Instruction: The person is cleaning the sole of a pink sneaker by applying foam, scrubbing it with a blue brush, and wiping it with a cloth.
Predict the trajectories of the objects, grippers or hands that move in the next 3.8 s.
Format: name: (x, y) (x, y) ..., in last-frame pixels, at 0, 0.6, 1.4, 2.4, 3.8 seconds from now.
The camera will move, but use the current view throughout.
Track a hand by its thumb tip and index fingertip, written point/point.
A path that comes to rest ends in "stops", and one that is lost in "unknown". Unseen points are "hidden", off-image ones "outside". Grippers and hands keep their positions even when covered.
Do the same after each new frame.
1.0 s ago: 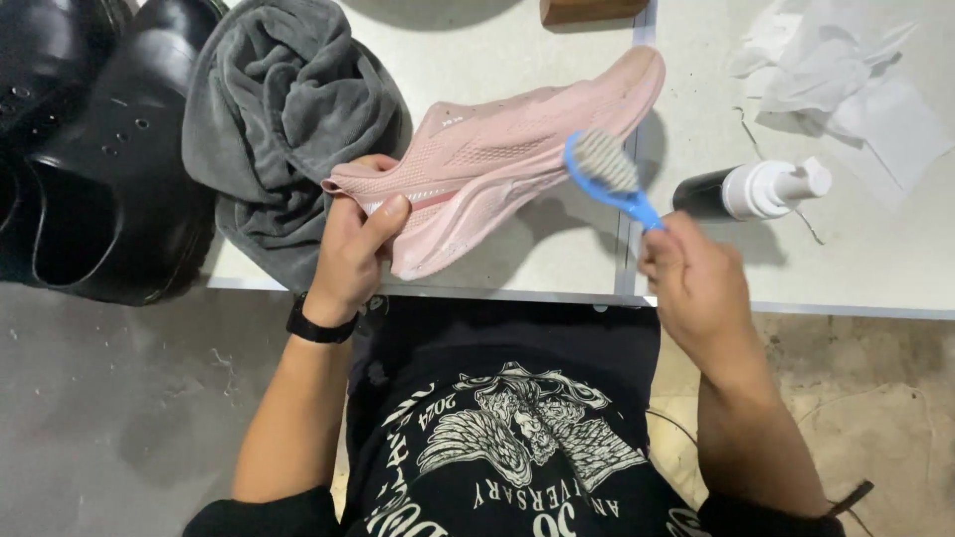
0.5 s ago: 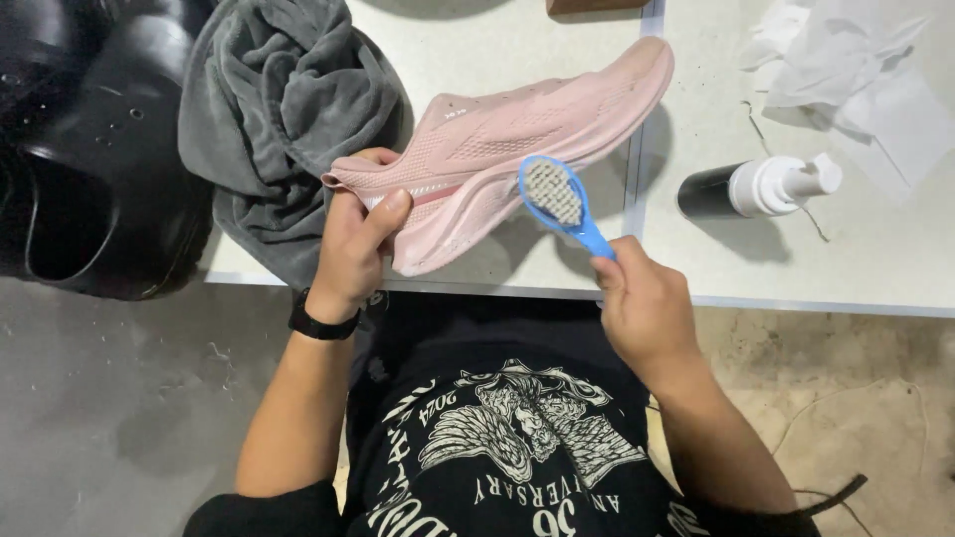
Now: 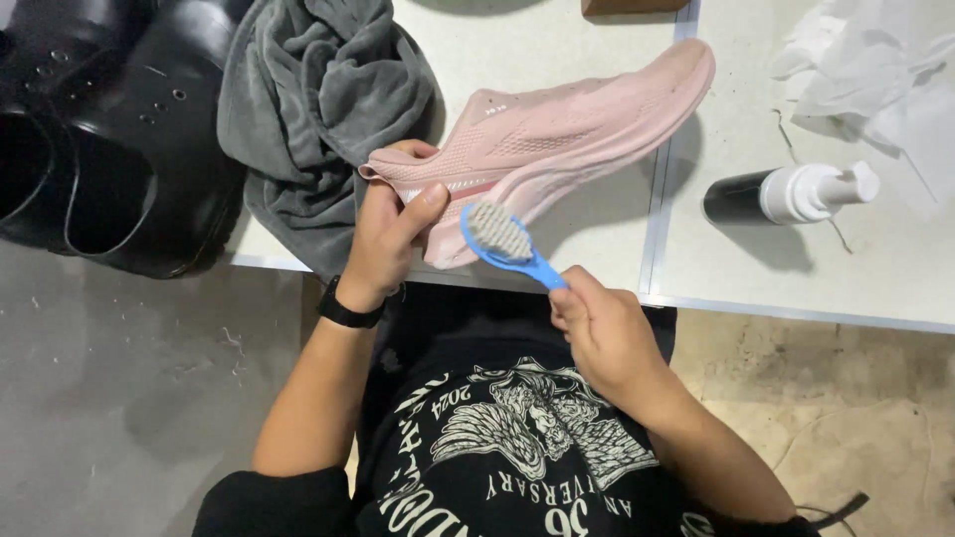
blue scrub brush: (512, 246) (523, 241) (553, 243) (523, 251) (560, 202)
right hand: (580, 283)/(572, 301) (549, 312)/(566, 316) (587, 300)/(594, 314) (569, 293)/(574, 305) (577, 281)/(583, 287)

